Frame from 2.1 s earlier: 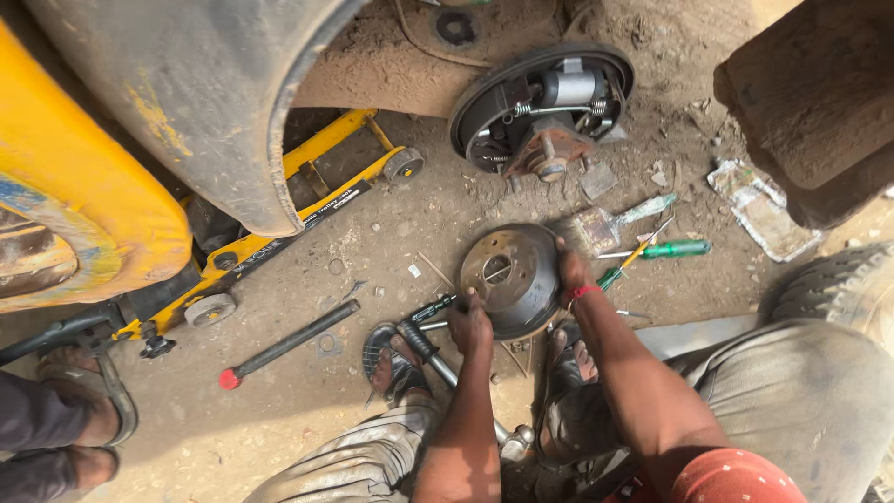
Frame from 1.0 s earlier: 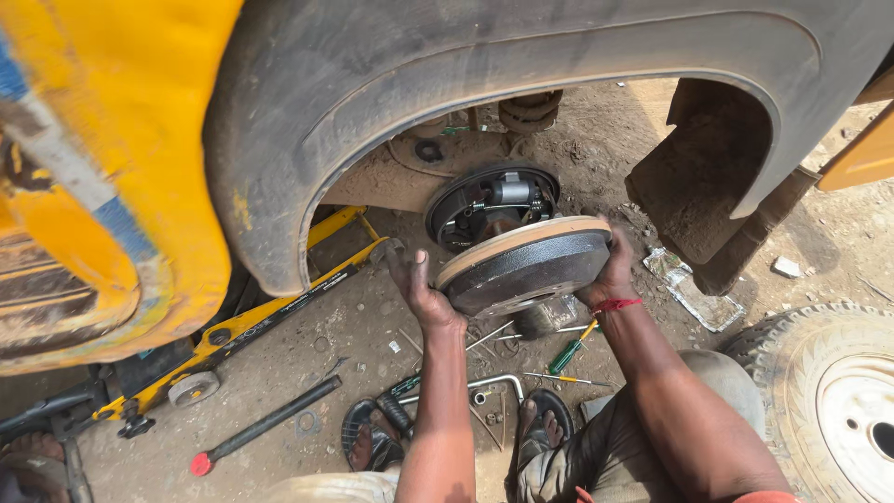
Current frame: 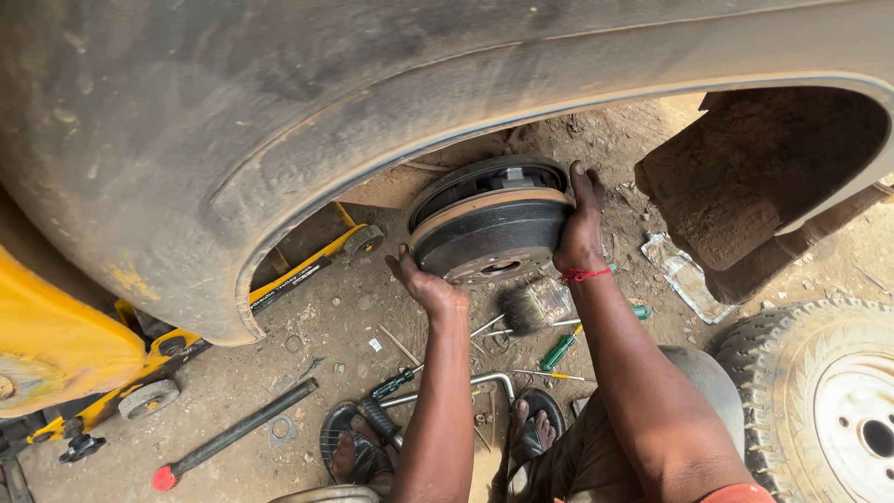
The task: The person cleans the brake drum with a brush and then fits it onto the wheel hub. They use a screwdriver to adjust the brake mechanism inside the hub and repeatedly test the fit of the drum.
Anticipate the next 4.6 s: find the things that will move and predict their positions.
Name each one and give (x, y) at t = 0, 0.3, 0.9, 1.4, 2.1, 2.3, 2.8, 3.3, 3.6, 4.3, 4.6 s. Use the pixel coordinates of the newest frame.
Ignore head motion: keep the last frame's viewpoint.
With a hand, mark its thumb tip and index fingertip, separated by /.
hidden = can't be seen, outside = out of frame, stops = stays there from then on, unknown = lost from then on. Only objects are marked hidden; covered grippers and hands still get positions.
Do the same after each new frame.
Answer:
round metal brake drum: (493, 235) (493, 236) (484, 221) (485, 202) (468, 222) (472, 223) (476, 202) (489, 249) (491, 288) (418, 376) (432, 393)
left hand: (401, 250)/(384, 257) (400, 230)/(386, 251) (371, 225)/(362, 231) (454, 213)/(386, 185) (422, 262)/(452, 238) (435, 241)/(437, 229) (414, 240)/(413, 246) (410, 245)/(418, 232) (392, 295)/(431, 266) (366, 339)/(364, 329) (415, 272)/(359, 238)
right hand: (578, 173)/(590, 173) (608, 174)/(602, 175) (604, 175)/(602, 166) (592, 172)/(581, 169) (451, 238)/(503, 195) (488, 230)/(507, 216) (509, 269)/(492, 277) (570, 214)/(529, 230) (586, 262)/(542, 256) (451, 362)/(452, 370) (458, 385)/(454, 346)

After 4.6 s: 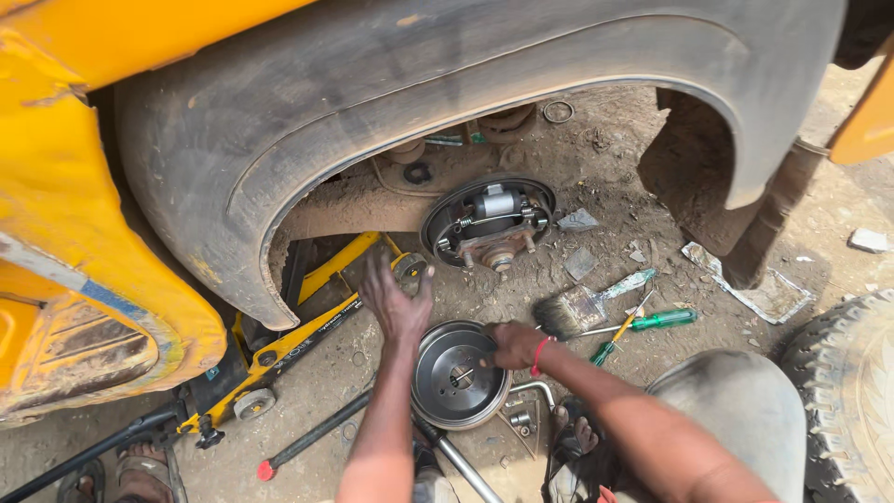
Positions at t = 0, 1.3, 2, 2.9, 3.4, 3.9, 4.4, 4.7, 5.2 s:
left hand: (431, 272)/(382, 249) (470, 232)/(461, 186) (469, 233)/(462, 184) (473, 233)/(462, 187) (472, 233)/(460, 185) stops
right hand: (481, 366)/(480, 337) (545, 326)/(535, 288) (543, 335)/(532, 295) (541, 332)/(531, 290) (542, 335)/(531, 295) (543, 335)/(533, 296) (548, 326)/(540, 287) stops

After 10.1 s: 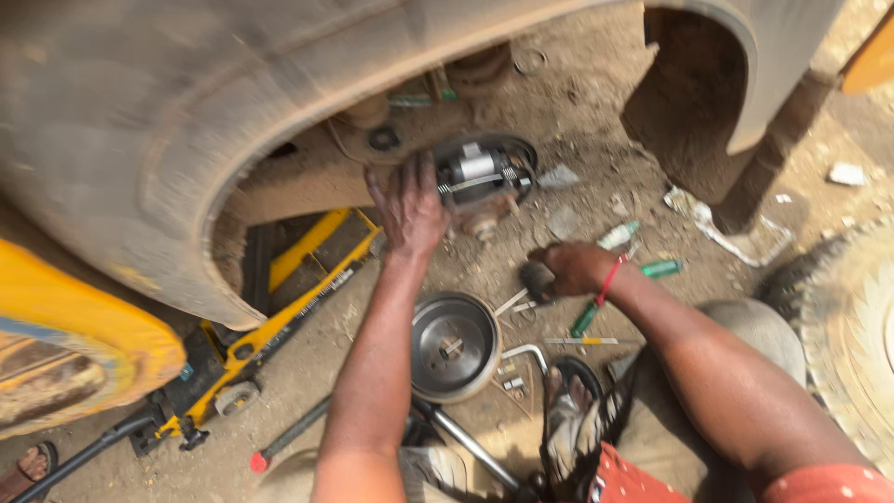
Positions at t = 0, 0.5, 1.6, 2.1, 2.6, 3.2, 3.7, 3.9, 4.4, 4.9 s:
green-handled screwdriver with yellow shaft: (594, 306) (595, 309) (535, 144) (527, 139) (492, 168) (492, 127) (480, 173) (503, 156) (480, 181) (495, 166)
left hand: (441, 191)/(421, 144) (444, 197)/(421, 147) (451, 196)/(427, 146) (453, 203)/(432, 152) (472, 192)/(431, 149) (453, 206)/(431, 152) (457, 194)/(430, 150) (452, 199)/(431, 150) (460, 194)/(432, 152) (453, 211)/(420, 151)
right hand: (543, 294)/(523, 252) (587, 292)/(602, 299) (592, 95)/(585, 65) (547, 111)/(540, 120) (461, 189)/(488, 186) (459, 148)/(478, 156) (440, 191)/(472, 187) (468, 164)/(495, 176) (452, 205)/(478, 198) (452, 172)/(476, 173)

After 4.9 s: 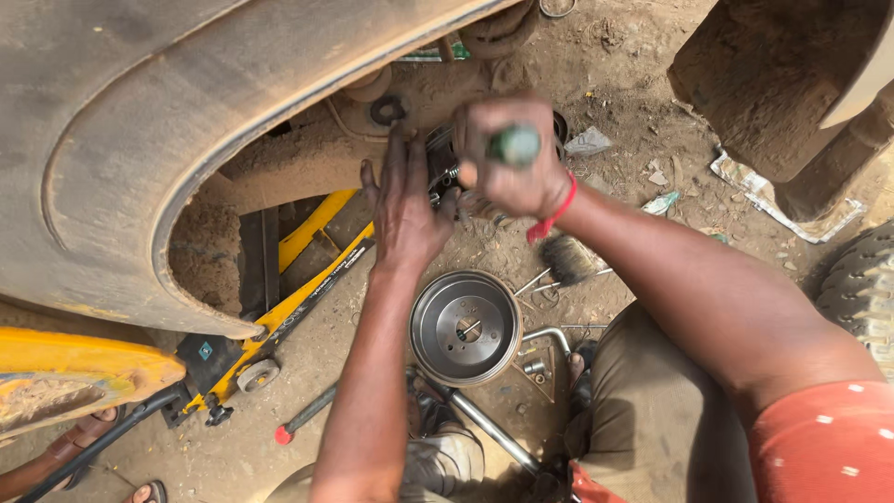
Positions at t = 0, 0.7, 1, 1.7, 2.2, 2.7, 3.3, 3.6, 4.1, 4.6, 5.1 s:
round metal brake drum: (465, 327) (465, 327) (465, 327) (465, 327) (465, 327) (447, 342) (458, 336) (459, 336) (459, 333) (523, 343) (546, 249)
green-handled screwdriver with yellow shaft: (500, 148) (469, 140) (437, 62) (489, 138) (592, 34) (654, 279) (629, 289) stops
left hand: (456, 191)/(414, 124) (370, 440)/(338, 370) (361, 427)/(324, 357) (356, 436)/(327, 363) (377, 427)/(359, 350) (460, 367)/(459, 353) (491, 377)/(486, 352) (494, 376)/(487, 352) (497, 372)/(492, 350) (481, 366)/(479, 349) (448, 269)/(455, 225)
right hand: (450, 152)/(479, 153) (445, 165)/(473, 155) (414, 106)/(415, 113) (461, 167)/(487, 163) (578, 94)/(590, 110) (644, 304)/(637, 285) (600, 277)/(582, 237) (596, 274)/(578, 235) (595, 270)/(578, 232) (615, 217)/(602, 228) (692, 197)/(609, 176)

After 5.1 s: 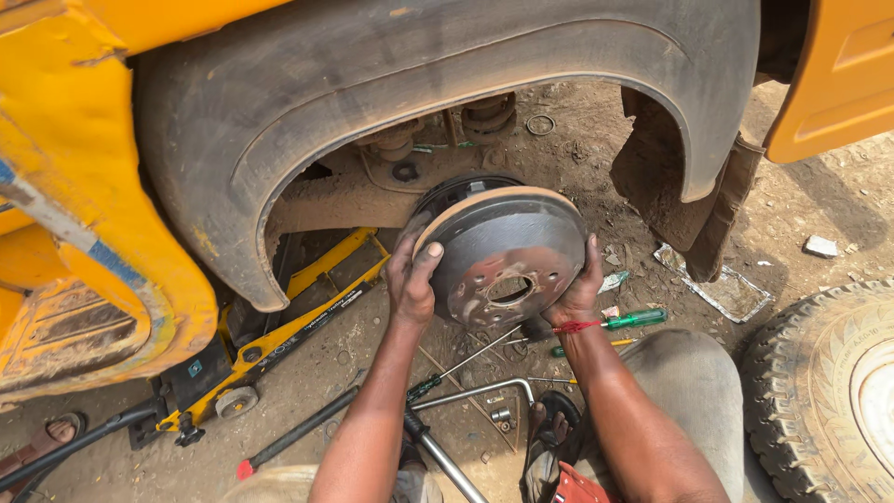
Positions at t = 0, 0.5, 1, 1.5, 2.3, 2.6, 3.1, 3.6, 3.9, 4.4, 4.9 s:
round metal brake drum: (503, 258) (465, 226) (468, 234) (461, 236) (469, 236) (469, 233) (476, 233) (463, 218) (459, 220) (437, 226) (469, 220)
left hand: (433, 250)/(442, 230) (407, 246)/(400, 226) (392, 254)/(382, 256) (395, 255)/(388, 267) (406, 242)/(393, 250) (414, 226)/(389, 231) (421, 223)/(389, 229) (435, 213)/(365, 211) (413, 226)/(373, 241) (377, 261)/(405, 235) (454, 219)/(395, 230)
right hand: (600, 233)/(552, 223) (548, 201)/(538, 190) (531, 201)/(521, 186) (507, 202)/(527, 177) (522, 195)/(542, 185) (534, 206)/(520, 204) (541, 207)/(540, 203) (530, 215)/(508, 227) (487, 202)/(513, 206) (429, 238)/(485, 203) (530, 231)/(489, 234)

